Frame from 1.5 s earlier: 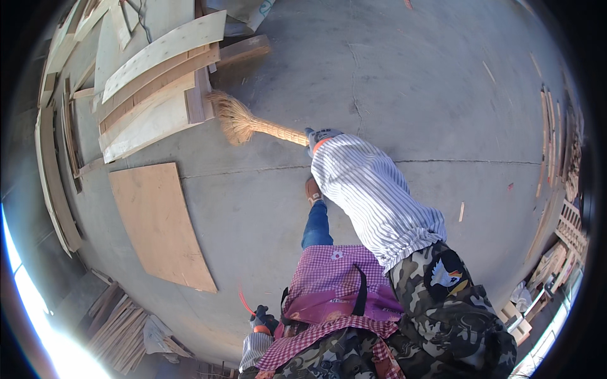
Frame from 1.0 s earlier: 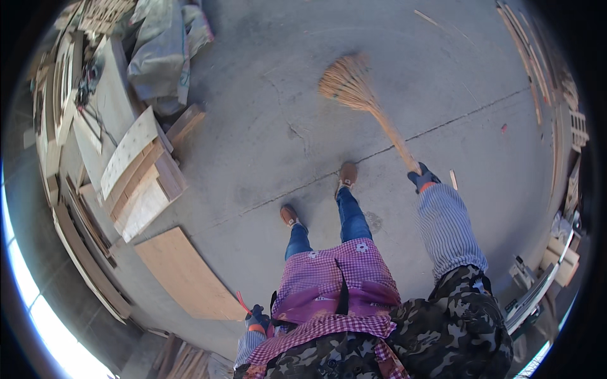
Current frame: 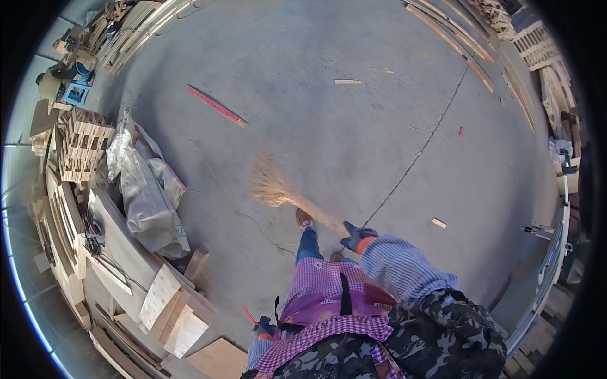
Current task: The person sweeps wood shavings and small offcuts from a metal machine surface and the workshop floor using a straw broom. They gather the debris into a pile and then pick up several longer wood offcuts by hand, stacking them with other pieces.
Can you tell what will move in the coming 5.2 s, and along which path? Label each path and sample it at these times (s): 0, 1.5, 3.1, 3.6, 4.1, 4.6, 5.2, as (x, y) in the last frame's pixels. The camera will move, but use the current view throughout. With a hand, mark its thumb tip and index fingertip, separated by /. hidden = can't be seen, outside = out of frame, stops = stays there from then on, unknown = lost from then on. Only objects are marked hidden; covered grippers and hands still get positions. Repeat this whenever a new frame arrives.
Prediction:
straw broom: (292, 199) (447, 174) (501, 200) (439, 40) (465, 65) (494, 207) (478, 75)
green blower tool with red nozzle: (256, 324) (266, 186) (361, 85) (365, 39) (390, 22) (450, 27) (445, 28)
small wood stick: (348, 81) (348, 81) (422, 53) (413, 58) stops
left hand: (263, 316)/(266, 319) (282, 185)/(278, 192) (370, 90)/(366, 95) (374, 44)/(369, 49) (397, 29)/(391, 34) (454, 34)/(449, 36) (449, 35)/(445, 33)
right hand: (343, 243)/(348, 222) (448, 234)/(456, 229) (494, 207)/(494, 217) (454, 67)/(451, 67) (473, 89)/(473, 91) (495, 215)/(494, 226) (497, 113)/(494, 112)

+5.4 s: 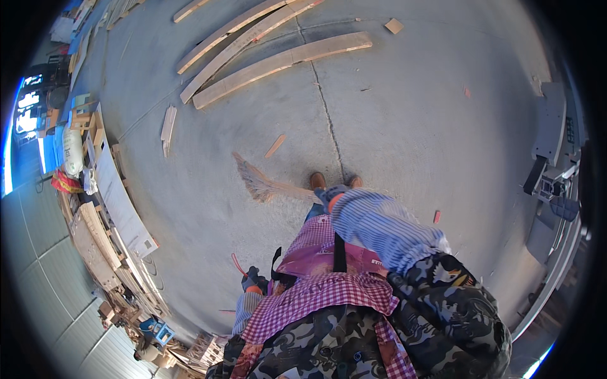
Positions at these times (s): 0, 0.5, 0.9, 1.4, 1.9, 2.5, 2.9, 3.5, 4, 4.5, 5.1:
straw broom: (277, 188) (330, 126) (484, 108) (427, 9) (447, 15) outside outside outside outside outside outside
green blower tool with red nozzle: (245, 275) (254, 266) (265, 202) (292, 132) (308, 71) (328, 54) (358, 24) outside outside outside outside
left hand: (254, 266)/(255, 270) (263, 256)/(266, 259) (279, 194)/(277, 199) (306, 124)/(303, 131) (318, 64)/(319, 72) (335, 47)/(333, 54) (365, 23)/(364, 30) outside outside outside outside
right hand: (321, 210)/(317, 190) (385, 161)/(386, 145) (497, 146)/(504, 139) (468, 56)/(469, 49) (488, 39)/(487, 34) outside (463, 0)/(461, 0) (497, 5)/(500, 12) outside outside outside

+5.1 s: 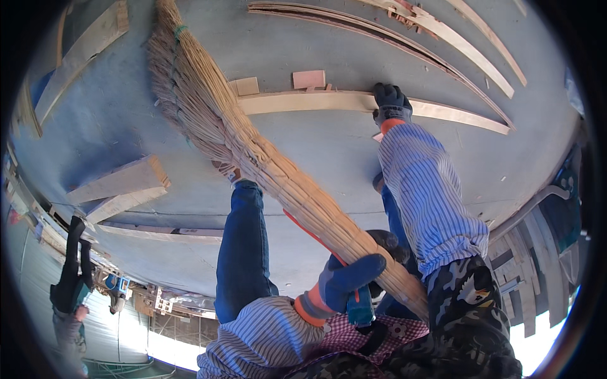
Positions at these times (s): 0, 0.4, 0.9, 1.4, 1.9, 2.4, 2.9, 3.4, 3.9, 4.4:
straw broom: (261, 163) (270, 160) (269, 153) (258, 149) (219, 308) (156, 345) (150, 349) outside hidden hidden
green blower tool with red nozzle: (357, 298) (363, 291) (368, 285) (355, 283) (317, 374) outside outside outside outside (175, 319)
pale curved wood strip: (356, 100) (374, 94) (381, 48) (376, 47) (351, 89) hidden hidden hidden hidden hidden
brown curved wood strip: (398, 40) (398, 40) (437, 65) (382, 67) (351, 125) hidden hidden hidden hidden hidden
left hand: (376, 254)/(382, 238) (377, 252)/(388, 232) (382, 243)/(390, 226) (373, 242)/(386, 223) (301, 364)/(333, 346) (232, 378)/outside outside outside unknown
right hand: (378, 108)/(378, 84) (403, 104)/(407, 94) (412, 69)/(415, 44) (419, 85)/(424, 62) (442, 188)/(457, 119) unknown

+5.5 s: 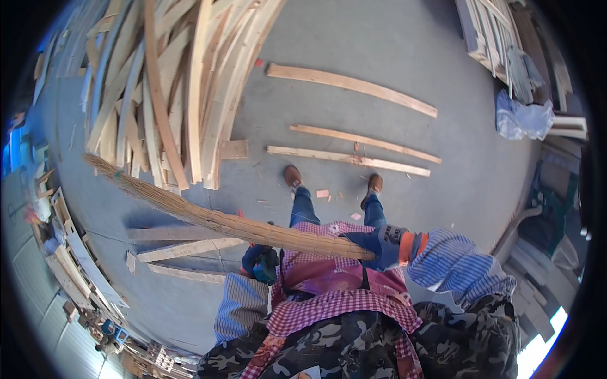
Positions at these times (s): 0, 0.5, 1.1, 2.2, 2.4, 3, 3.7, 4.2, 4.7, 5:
straw broom: (228, 224) (320, 204) (324, 163) (325, 159) (321, 161) (323, 221) (263, 259) (270, 252) (292, 225) (296, 225)
green blower tool with red nozzle: (265, 270) (351, 234) (363, 192) (363, 183) (363, 189) (381, 242) (308, 256) (314, 248) (345, 217) (351, 218)
cracked curved wood strip: (351, 159) (351, 159) (349, 164) (352, 155) (352, 159) (352, 147) (173, 65) (105, 80) hidden hidden
narrow curved wood strip: (368, 140) (368, 140) (368, 140) (352, 150) (352, 153) (354, 140) (165, 62) (100, 75) hidden hidden
left hand: (261, 243)/(270, 239) (338, 211)/(340, 201) (356, 175)/(351, 175) (354, 164)/(350, 169) (354, 171)/(349, 173) (368, 223)/(363, 221) (279, 242)/(289, 235) (286, 238)/(292, 228) (320, 204)/(319, 204) (323, 204)/(323, 202)
right hand: (366, 264)/(345, 236) (404, 209)/(394, 210) (367, 167)/(366, 162) (369, 161)/(371, 147) (367, 164)/(369, 152) (397, 161)/(397, 149) (208, 19)/(191, 11) (237, 104)/(232, 94) (332, 123)/(331, 116) (281, 102)/(283, 98)

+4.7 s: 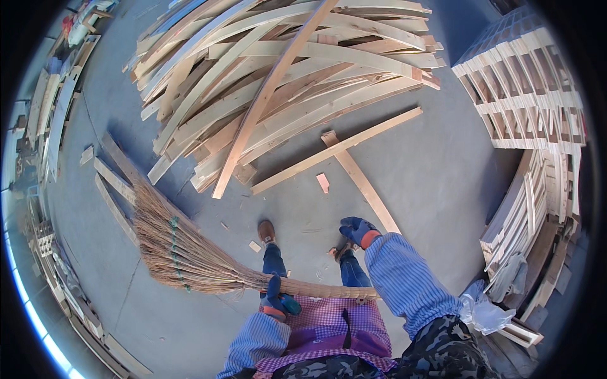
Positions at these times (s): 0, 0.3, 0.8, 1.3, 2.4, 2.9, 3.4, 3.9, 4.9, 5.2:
straw broom: (242, 277) (248, 283) (235, 293) (234, 292) (282, 226) (283, 218) (286, 212) (295, 217) (230, 310) (208, 316)
green blower tool with red nozzle: (288, 304) (295, 313) (263, 319) (265, 320) (315, 252) (316, 245) (320, 247) (323, 255) (267, 348) (245, 348)
pale curved wood strip: (340, 148) (340, 148) (340, 148) (340, 148) (316, 160) (353, 214) (369, 166) (362, 172) (294, 96) outside
brown curved wood strip: (268, 87) (268, 87) (287, 98) hidden hidden hidden hidden hidden hidden hidden
wide curved wood strip: (362, 183) (362, 183) (362, 183) (362, 183) (362, 183) (362, 183) (352, 164) (342, 172) (289, 115) outside
left hand: (278, 281)/(276, 277) (282, 287)/(282, 283) (255, 294)/(260, 291) (256, 296)/(261, 293) (307, 230)/(311, 237) (309, 226)/(308, 229) (315, 228)/(309, 226) (318, 227)/(319, 236) (247, 317)/(262, 310) (215, 319)/(234, 309)
right hand: (341, 230)/(344, 222) (321, 182)/(324, 177) (258, 101)/(282, 103) (226, 70)/(228, 74) (316, 160)/(312, 153) (355, 216)/(355, 209) (369, 205)/(386, 191) (369, 217)/(381, 204) (326, 121)/(308, 67) (211, 13)/outside

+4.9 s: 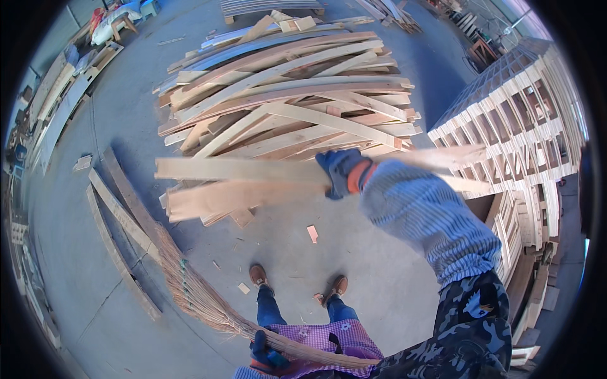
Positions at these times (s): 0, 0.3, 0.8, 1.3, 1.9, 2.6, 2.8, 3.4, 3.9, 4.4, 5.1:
straw broom: (242, 327) (222, 332) (207, 317) (343, 292) (361, 219) outside (297, 329) (296, 292) (232, 331) (232, 288) (247, 327)
green blower tool with red nozzle: (273, 358) (256, 358) (238, 344) (244, 346) outside outside outside outside outside outside outside
pale curved wood strip: (308, 172) (267, 78) (267, 78) hidden hidden hidden hidden hidden hidden hidden hidden
wide curved wood strip: (308, 188) (325, 57) (325, 57) hidden hidden hidden hidden hidden hidden hidden hidden
pink notched wood offcut: (312, 233) (312, 233) (312, 233) (312, 233) (312, 233) (242, 357) (227, 374) stops
left hand: (258, 331)/(268, 328) (231, 333)/(245, 327) (215, 315)/(231, 312) (244, 323)/(248, 319) outside outside outside outside outside outside outside
right hand: (330, 193)/(320, 156) (265, 104)/(274, 64) (327, 369)/(324, 355) (403, 366)/(407, 354) (351, 255)/(357, 247) outside/(321, 376) (366, 360)/(356, 333) (333, 334)/(334, 315) (308, 353)/(290, 322) (287, 308)/(268, 286) (294, 350)/(285, 334)

